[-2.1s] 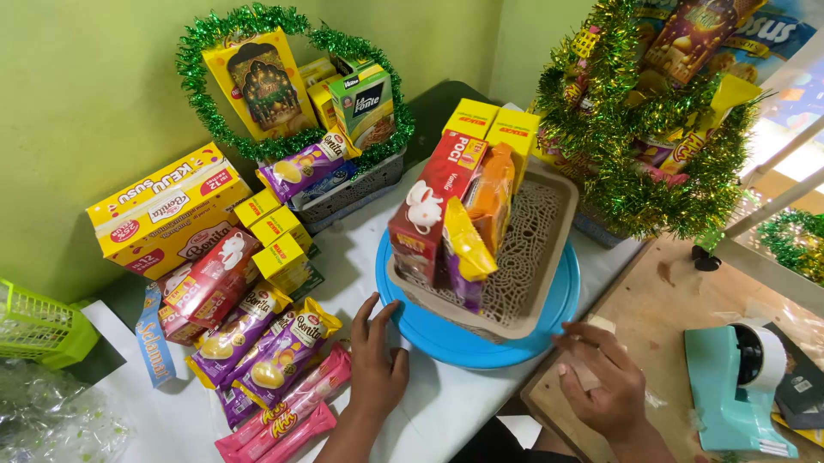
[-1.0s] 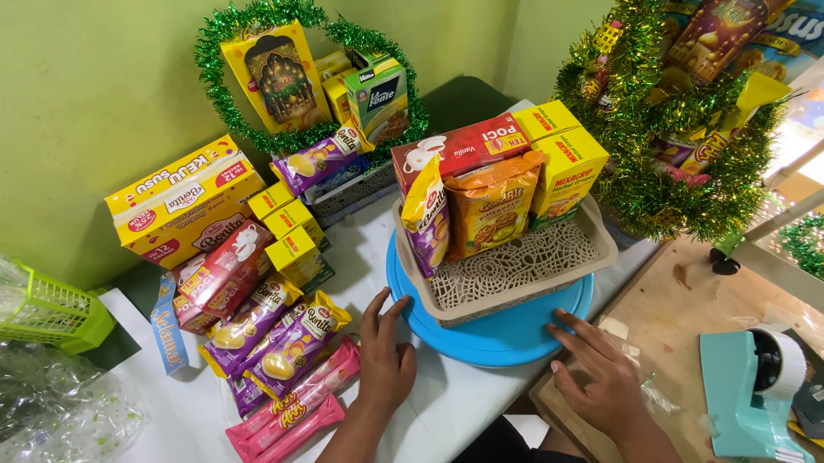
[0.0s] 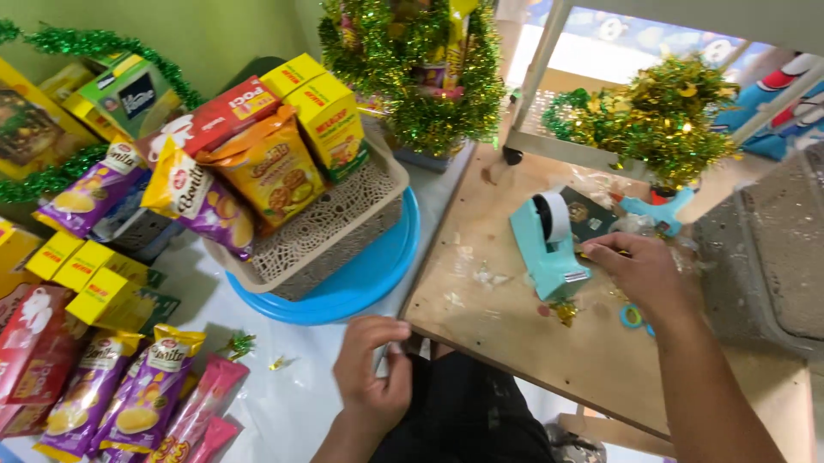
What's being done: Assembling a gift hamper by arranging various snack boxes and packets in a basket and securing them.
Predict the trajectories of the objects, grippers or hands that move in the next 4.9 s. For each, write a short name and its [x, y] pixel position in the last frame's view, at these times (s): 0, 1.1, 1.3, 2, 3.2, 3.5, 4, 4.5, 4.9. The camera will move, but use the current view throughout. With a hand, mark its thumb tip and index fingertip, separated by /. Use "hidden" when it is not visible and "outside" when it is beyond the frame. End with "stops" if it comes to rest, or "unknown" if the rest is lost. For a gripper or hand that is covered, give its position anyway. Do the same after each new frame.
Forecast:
purple and yellow Bonita packet: [200, 199] [200, 199] [200, 199] [200, 199] [200, 199] [200, 199] [200, 199] [182, 193] [162, 193]
strip of tape: hidden [584, 275] [587, 287] [594, 304] [296, 281] [274, 289] [251, 214] hidden hidden
left hand: [390, 341]/[404, 336] [564, 291]/[554, 270] [563, 289]/[552, 270] [560, 294]/[554, 269] [269, 298]/[219, 283] [257, 302]/[208, 285] [210, 239]/[132, 215] [224, 208]/[187, 204] [221, 203]/[184, 204]
right hand: [588, 247]/[585, 252] [589, 275]/[593, 286] [595, 296]/[598, 308] [612, 302]/[610, 309] [317, 319]/[319, 243] [280, 287]/[281, 262] [247, 203]/[257, 196] [248, 192]/[259, 183] [246, 194]/[251, 189]

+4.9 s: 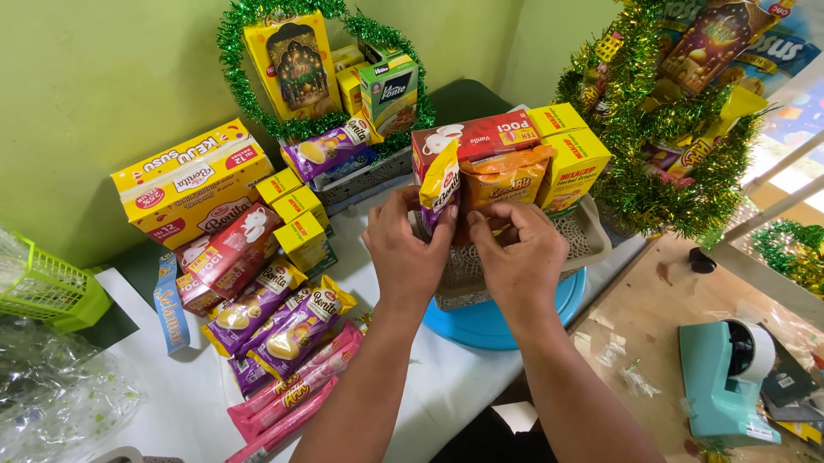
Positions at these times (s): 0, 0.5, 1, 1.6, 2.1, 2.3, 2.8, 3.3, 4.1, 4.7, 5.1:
beige basket of snacks: [511, 239] [511, 239] [511, 239] [511, 239] [495, 241] stops
left hand: [454, 209]/[424, 197] [459, 207]/[424, 199] [451, 208]/[426, 201] [426, 262]/[395, 236] [411, 337]/[409, 317] [422, 338]/[418, 307] [422, 340]/[419, 306] [420, 343]/[420, 310] [423, 345]/[424, 313] [413, 344]/[408, 306] [414, 345]/[410, 305]
right hand: [479, 210]/[485, 208] [485, 202]/[492, 212] [494, 199]/[502, 217] [590, 286]/[590, 287] [510, 411]/[516, 360] [477, 446]/[459, 424] [496, 423]/[490, 392] [511, 400]/[510, 370] [414, 419]/[418, 352] [557, 350]/[581, 319] [569, 351]/[591, 323]

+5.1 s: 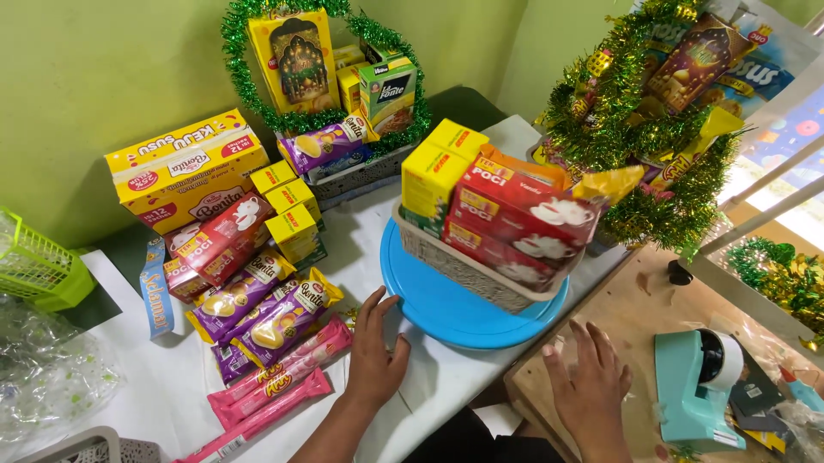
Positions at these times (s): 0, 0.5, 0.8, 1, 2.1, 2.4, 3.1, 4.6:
blue round turntable: [475, 266] [475, 266] [475, 267] [474, 267] [476, 265] [481, 268] [491, 273] [510, 260]
beige basket of snacks: [487, 240] [487, 240] [485, 244] [492, 240] [491, 237] [494, 238] [493, 242] [511, 224]
left hand: [399, 338]/[398, 298] [398, 339]/[397, 297] [400, 340]/[399, 296] [400, 342]/[408, 304] [396, 341]/[408, 301] [400, 342]/[407, 297] [408, 347]/[420, 308] [421, 349]/[429, 302]
right hand: [549, 350]/[571, 325] [529, 352]/[544, 320] [527, 352]/[544, 320] [525, 352]/[543, 320] [506, 373]/[515, 322] [512, 388]/[515, 325] [512, 384]/[525, 327] [556, 387]/[546, 346]

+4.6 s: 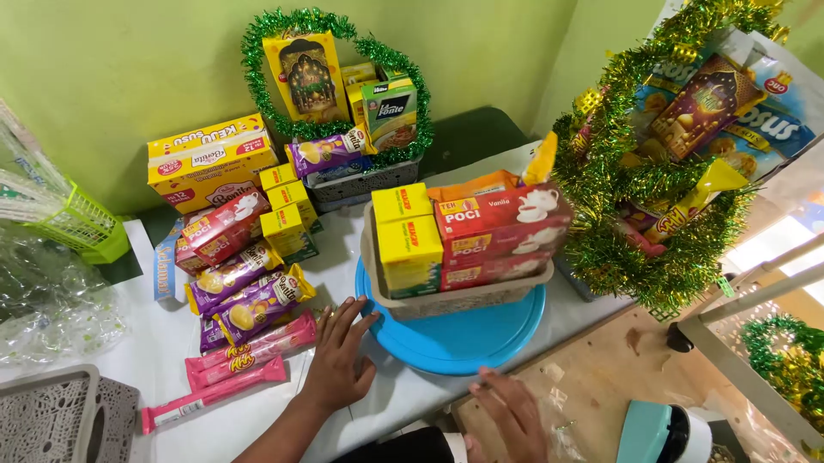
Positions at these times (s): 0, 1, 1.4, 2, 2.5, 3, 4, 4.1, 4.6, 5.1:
right hand: [471, 428]/[474, 385] [476, 415]/[485, 370] [465, 421]/[470, 374] [470, 418]/[487, 353] [468, 413]/[492, 352] [476, 415]/[507, 349] [480, 407]/[500, 355] [470, 418]/[481, 369] [476, 418]/[486, 372] [471, 418]/[489, 357]

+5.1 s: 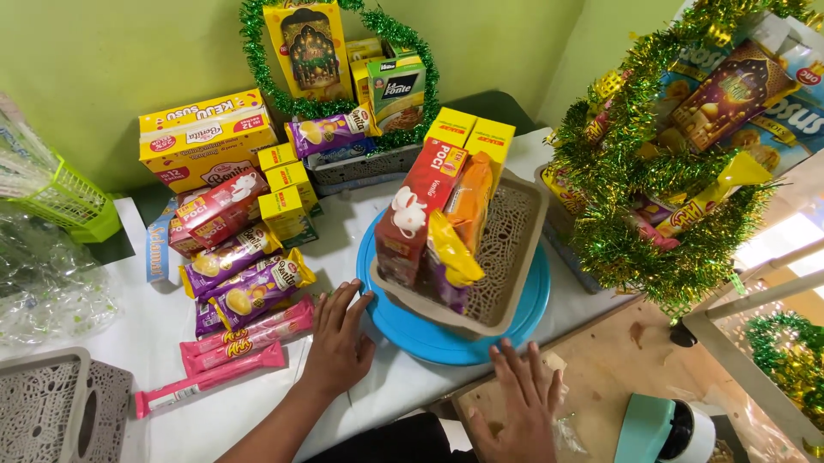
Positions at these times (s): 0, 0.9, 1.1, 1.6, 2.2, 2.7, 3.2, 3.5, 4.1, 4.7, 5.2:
right hand: [474, 408]/[493, 348] [464, 416]/[478, 351] [463, 415]/[479, 347] [466, 409]/[486, 343] [477, 403]/[503, 349] [466, 416]/[486, 349] [472, 414]/[476, 372] [472, 410]/[477, 366] [462, 415]/[481, 352] [461, 417]/[483, 346] [480, 403]/[502, 342]

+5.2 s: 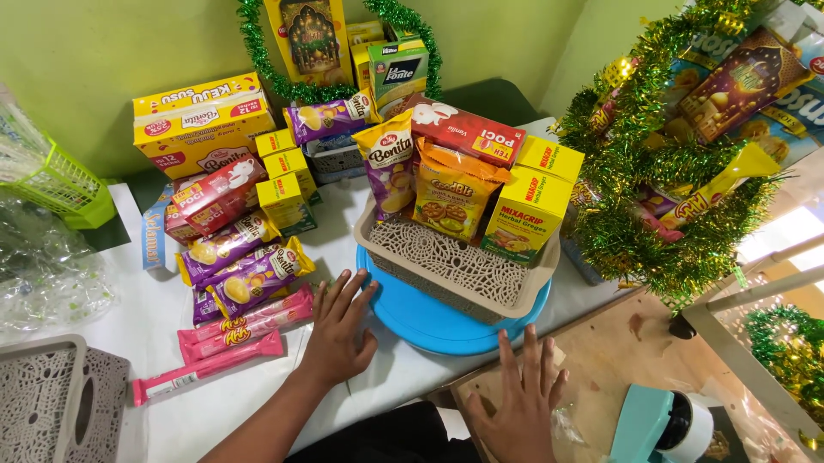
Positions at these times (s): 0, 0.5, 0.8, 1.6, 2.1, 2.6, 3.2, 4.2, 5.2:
beige basket of snacks: [458, 247] [465, 242] [466, 243] [459, 242] [459, 243] [466, 242] [474, 237] stops
left hand: [367, 332]/[376, 286] [362, 333]/[377, 296] [364, 338]/[382, 305] [363, 329]/[383, 307] [362, 329]/[379, 300] [362, 328]/[380, 297] [336, 323]/[351, 300] [214, 301]/[197, 279] [256, 333]/[253, 313]
right hand: [478, 394]/[501, 334] [478, 395]/[507, 332] [480, 394]/[515, 332] [455, 402]/[472, 344] [460, 395]/[478, 339] [459, 403]/[474, 342] [464, 392]/[488, 341] [260, 263]/[284, 251] [234, 255]/[247, 192]

